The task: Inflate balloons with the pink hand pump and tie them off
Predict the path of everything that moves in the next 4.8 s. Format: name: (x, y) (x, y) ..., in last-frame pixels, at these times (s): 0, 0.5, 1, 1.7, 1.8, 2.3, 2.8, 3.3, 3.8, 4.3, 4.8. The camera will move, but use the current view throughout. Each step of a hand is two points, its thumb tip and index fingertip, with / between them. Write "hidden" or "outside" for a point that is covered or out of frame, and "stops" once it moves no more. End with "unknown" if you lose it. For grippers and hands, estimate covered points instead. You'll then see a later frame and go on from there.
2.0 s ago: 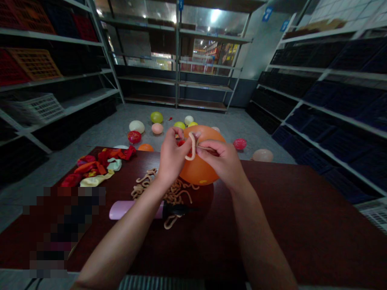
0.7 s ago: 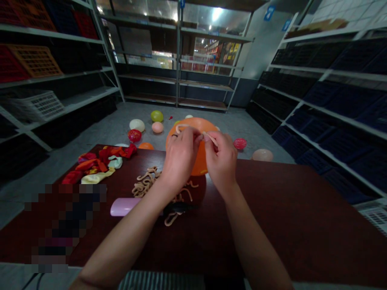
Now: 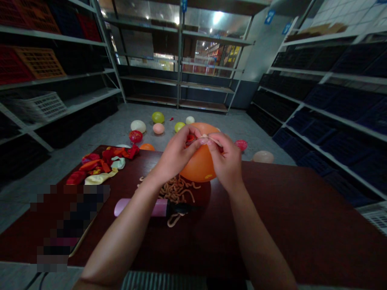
orange balloon: (200, 155) (192, 148) (188, 146) (198, 139) (195, 145) (184, 163) (190, 151) (195, 169) (195, 168) (203, 162) (191, 158)
short beige cord: (204, 140) (204, 139) (199, 137) (182, 137) (189, 139) (191, 145) (189, 138) (195, 147) (188, 137) (191, 138) (170, 138)
left hand: (209, 139)/(201, 139) (204, 140)/(201, 141) (199, 130)/(196, 135) (164, 111)/(172, 125) (181, 117)/(182, 125) (197, 133)/(197, 129) (185, 124)/(195, 121) (200, 141)/(201, 140) (188, 122)/(188, 131) (186, 120)/(193, 134) (154, 113)/(160, 126)
right hand: (207, 140)/(203, 142) (209, 140)/(204, 140) (204, 142)/(197, 148) (190, 150)/(193, 165) (195, 147)/(197, 162) (190, 148)/(192, 161) (199, 145)/(200, 159) (198, 148)/(192, 154) (194, 150)/(187, 153) (202, 145)/(193, 147) (185, 154)/(173, 154)

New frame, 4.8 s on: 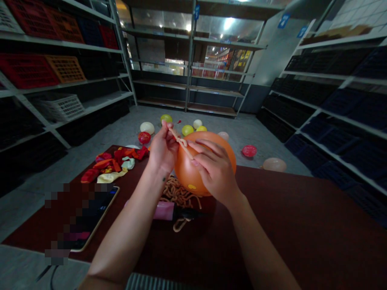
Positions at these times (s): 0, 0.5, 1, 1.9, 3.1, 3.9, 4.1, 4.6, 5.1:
orange balloon: (203, 164) (210, 137) (216, 129) (186, 146) stops
short beige cord: (181, 142) (212, 160) hidden hidden hidden hidden hidden hidden hidden
pale green balloon: (128, 164) (128, 164) (128, 164) (128, 164) (195, 184) (211, 184) (214, 181) (224, 178) (254, 177)
pink hand pump: (164, 211) (164, 211) (164, 211) (164, 211) (164, 211) (164, 211) (164, 211) (171, 209) (216, 202)
left hand: (167, 117)/(171, 130) (196, 140)/(206, 144) (205, 152)/(205, 143) (152, 183)/(155, 181) (199, 178)/(196, 183) (206, 178)/(207, 181) (197, 175)/(198, 173) (167, 215)/(172, 202) (217, 203)/(214, 190)
right hand: (195, 159)/(183, 158) (253, 140)/(247, 134) (296, 136)/(281, 135) (186, 221)/(185, 200) (196, 195)/(200, 173) (203, 188)/(198, 197) (212, 183)/(208, 178) (223, 173)/(220, 176) (256, 168)/(252, 171)

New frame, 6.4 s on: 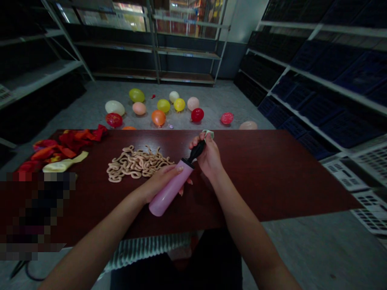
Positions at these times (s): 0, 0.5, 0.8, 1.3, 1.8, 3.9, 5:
pale green balloon: (209, 135) (208, 135) (209, 137) (243, 109) (239, 103) (224, 96) (262, 106)
pink hand pump: (174, 184) (171, 185) (174, 187) (171, 188) (145, 137) (146, 136) (150, 141)
left hand: (186, 167)/(188, 173) (188, 166)/(190, 173) (192, 171)/(192, 178) (195, 182)/(194, 176) (145, 140)/(141, 140) (143, 147)/(133, 138) unknown
right hand: (209, 129)/(202, 140) (200, 133)/(200, 143) (204, 130)/(204, 141) (232, 112)/(231, 120) (230, 102)/(226, 111) (206, 107)/(199, 114) (241, 106)/(239, 110)

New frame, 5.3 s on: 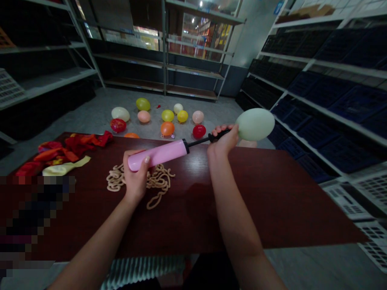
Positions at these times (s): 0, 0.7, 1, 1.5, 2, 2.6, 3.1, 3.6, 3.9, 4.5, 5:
pale green balloon: (255, 125) (241, 120) (259, 125) (261, 126) (240, 118) (268, 115) (275, 118) (262, 116) (245, 140) (250, 159) (241, 153)
pink hand pump: (161, 154) (175, 153) (166, 155) (158, 156) (172, 153) (174, 152) (144, 153) (155, 153) (168, 160) (175, 167) (149, 176)
left hand: (150, 157)/(142, 154) (166, 164)/(154, 156) (150, 159)/(145, 157) (140, 159)/(138, 156) (160, 162)/(151, 155) (159, 162)/(153, 159) (115, 152)/(120, 143) (129, 154)/(106, 136) (156, 163)/(133, 136) (163, 169)/(166, 161) (88, 192)/(82, 144)
right hand: (236, 124)/(230, 128) (223, 123)/(217, 130) (239, 124)/(237, 128) (237, 125)/(236, 128) (217, 124)/(214, 129) (242, 120)/(239, 124) (256, 120)/(246, 124) (235, 124)/(224, 130) (219, 143)/(214, 147) (228, 154)/(230, 157) (223, 151)/(226, 156)

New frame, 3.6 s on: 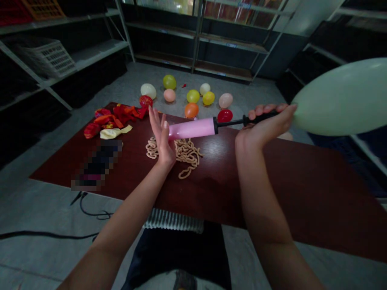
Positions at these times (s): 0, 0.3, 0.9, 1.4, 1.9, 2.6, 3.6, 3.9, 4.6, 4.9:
pale green balloon: (343, 97) (299, 129) (293, 152) (282, 143) (276, 138) (285, 143) (281, 145) (277, 141) (282, 144) (277, 139)
pink hand pump: (194, 129) (203, 138) (206, 146) (188, 149) (209, 159) (203, 153) (203, 151) (215, 151) (186, 157) (166, 157)
left hand: (170, 126)/(151, 107) (195, 138)/(176, 109) (198, 145)/(200, 139) (158, 148)/(152, 106) (206, 178)/(162, 133) (196, 154)/(195, 150) (187, 139)/(186, 117) (214, 145)/(207, 124) (172, 152)/(176, 150) (146, 149)/(157, 147)
right hand: (294, 106)/(278, 113) (260, 128)/(254, 132) (265, 142)/(267, 145) (260, 139)/(262, 144) (254, 135)/(254, 142) (256, 138)/(259, 143) (256, 141)/(256, 145) (253, 140)/(254, 145) (256, 140)/(258, 144) (252, 138)/(252, 143)

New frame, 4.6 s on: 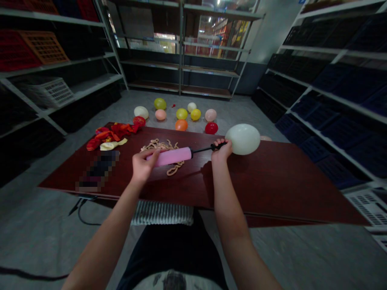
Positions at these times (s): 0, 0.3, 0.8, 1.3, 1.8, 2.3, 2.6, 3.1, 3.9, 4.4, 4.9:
pink hand pump: (172, 156) (156, 155) (180, 149) (193, 151) (180, 156) (163, 153) (180, 150) (195, 150) (166, 157) (170, 149) (192, 151)
left hand: (160, 150)/(163, 150) (139, 146)/(147, 147) (165, 140)/(159, 122) (185, 144)/(181, 133) (169, 150)/(171, 150) (145, 138)/(155, 139) (166, 135)/(173, 133) (189, 140)/(189, 136) (157, 153)/(157, 152) (147, 134)/(146, 116) (182, 143)/(184, 141)

